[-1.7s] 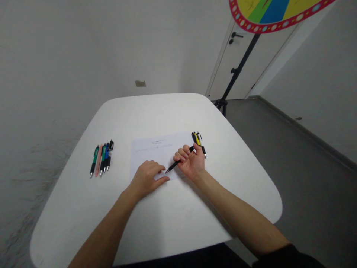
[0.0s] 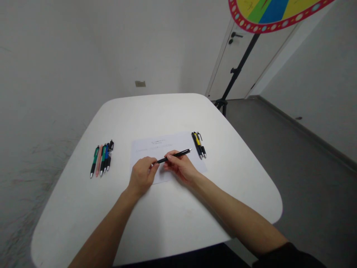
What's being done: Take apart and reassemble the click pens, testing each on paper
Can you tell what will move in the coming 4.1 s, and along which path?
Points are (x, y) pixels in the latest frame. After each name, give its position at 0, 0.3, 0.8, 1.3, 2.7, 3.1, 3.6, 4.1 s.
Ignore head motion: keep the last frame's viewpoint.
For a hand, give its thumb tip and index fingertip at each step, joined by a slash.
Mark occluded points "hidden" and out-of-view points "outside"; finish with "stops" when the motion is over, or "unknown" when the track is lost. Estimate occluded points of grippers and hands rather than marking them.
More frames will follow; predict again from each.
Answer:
silver pen tip cone: hidden hidden hidden hidden (156, 161) (155, 160) (149, 160) (149, 161)
left hand: (157, 164)/(158, 165) (156, 163)/(157, 167) (155, 161)/(156, 167) (153, 160)/(155, 167) (157, 163)/(156, 161) (154, 161)/(155, 159) (148, 162)/(151, 161) (155, 161)/(155, 157)
right hand: (167, 156)/(167, 157) (167, 158)/(167, 157) (167, 158)/(167, 156) (167, 158)/(167, 157) (168, 157)/(170, 156) (170, 153)/(174, 152) stops

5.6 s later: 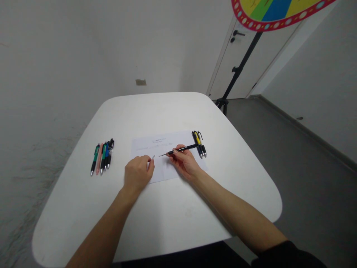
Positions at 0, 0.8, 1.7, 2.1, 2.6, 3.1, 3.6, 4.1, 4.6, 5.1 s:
black click pen barrel: (183, 149) (183, 149) (186, 147) (192, 144) (189, 145) (188, 145) (186, 145) (177, 153) (180, 149) (182, 148)
left hand: (151, 160)/(150, 163) (155, 161)/(149, 163) (152, 158)/(152, 161) (156, 160)/(154, 165) (157, 165)/(154, 169) (161, 166)/(158, 171) (162, 162)/(157, 165) (163, 163)/(165, 160) (159, 162)/(162, 161) (159, 161)/(163, 162)
right hand: (173, 151)/(178, 148) (172, 151)/(178, 149) (175, 149)/(180, 147) (180, 144)/(186, 143) (178, 145)/(184, 144) (177, 146)/(182, 144) (175, 147)/(180, 146) (169, 156)/(168, 155) (174, 149)/(174, 150) (175, 148)/(176, 149)

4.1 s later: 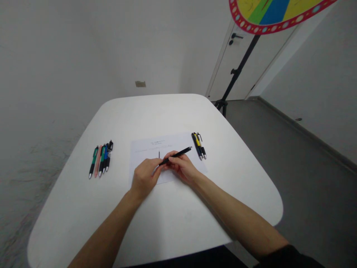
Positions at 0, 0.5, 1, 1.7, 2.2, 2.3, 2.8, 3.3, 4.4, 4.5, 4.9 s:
black click pen barrel: (176, 156) (179, 151) (181, 150) (186, 146) (180, 149) (178, 150) (175, 153) (176, 153) (180, 149) (181, 147) (177, 151)
left hand: (162, 166)/(164, 163) (158, 165)/(161, 164) (157, 164)/(161, 164) (159, 165)/(162, 168) (163, 165)/(165, 166) (163, 166)/(164, 165) (162, 166)/(164, 164) (163, 166)/(164, 164) (166, 168)/(167, 166) (166, 169)/(167, 166) (170, 174)/(172, 166)
right hand: (168, 158)/(167, 157) (173, 152)/(173, 153) (174, 150)/(175, 151) (179, 145)/(181, 147) (172, 152)/(174, 153) (171, 154)/(172, 155) (168, 158)/(167, 158) (169, 157)/(167, 156) (172, 151)/(172, 149) (174, 150)/(174, 147) (174, 154)/(175, 145)

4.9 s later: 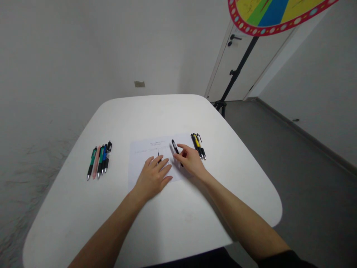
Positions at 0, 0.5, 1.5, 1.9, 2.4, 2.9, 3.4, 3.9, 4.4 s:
black click pen barrel: (177, 152) (170, 155) (174, 161) (174, 161) (173, 154) (176, 152) stops
left hand: (170, 175)/(171, 167) (170, 175)/(171, 163) (140, 163)/(146, 156) (142, 162)/(148, 155) (169, 176)/(172, 165) (168, 172)/(171, 171) (170, 172)/(168, 175) (168, 169)/(171, 169) (161, 163)/(165, 160)
right hand: (174, 154)/(175, 146) (171, 160)/(169, 154) (180, 154)/(176, 150) (179, 155)/(174, 150) (175, 162)/(172, 156) (178, 159)/(173, 153) (179, 152)/(175, 148) (179, 150)/(179, 142) (172, 153)/(176, 150)

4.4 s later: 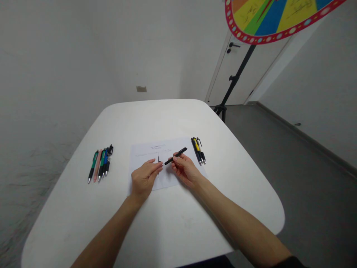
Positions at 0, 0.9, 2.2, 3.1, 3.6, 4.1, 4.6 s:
black pen grip section: (160, 164) (160, 164) (160, 165) (162, 160) (162, 161) (165, 163) (168, 157)
left hand: (160, 167)/(164, 164) (162, 169)/(161, 169) (161, 168)/(163, 165) (155, 163)/(155, 161) (153, 162)/(154, 160) (160, 166)/(160, 163) (161, 170)/(156, 168)
right hand: (172, 157)/(175, 154) (171, 159)/(174, 156) (175, 154)/(178, 154) (175, 155)/(178, 154) (173, 156)/(175, 155) (169, 162)/(169, 160) (174, 154)/(176, 153)

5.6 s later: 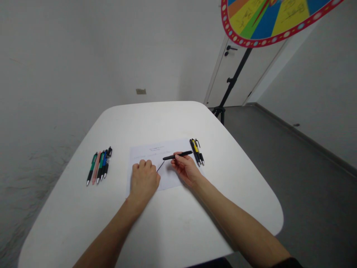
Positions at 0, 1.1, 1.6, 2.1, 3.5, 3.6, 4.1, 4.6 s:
left hand: (155, 171)/(154, 172) (149, 169)/(151, 170) (152, 168)/(155, 169) (153, 167)/(153, 169) (148, 175)/(148, 171) (148, 175)/(149, 171) (149, 175)/(149, 172) (152, 173)/(150, 175)

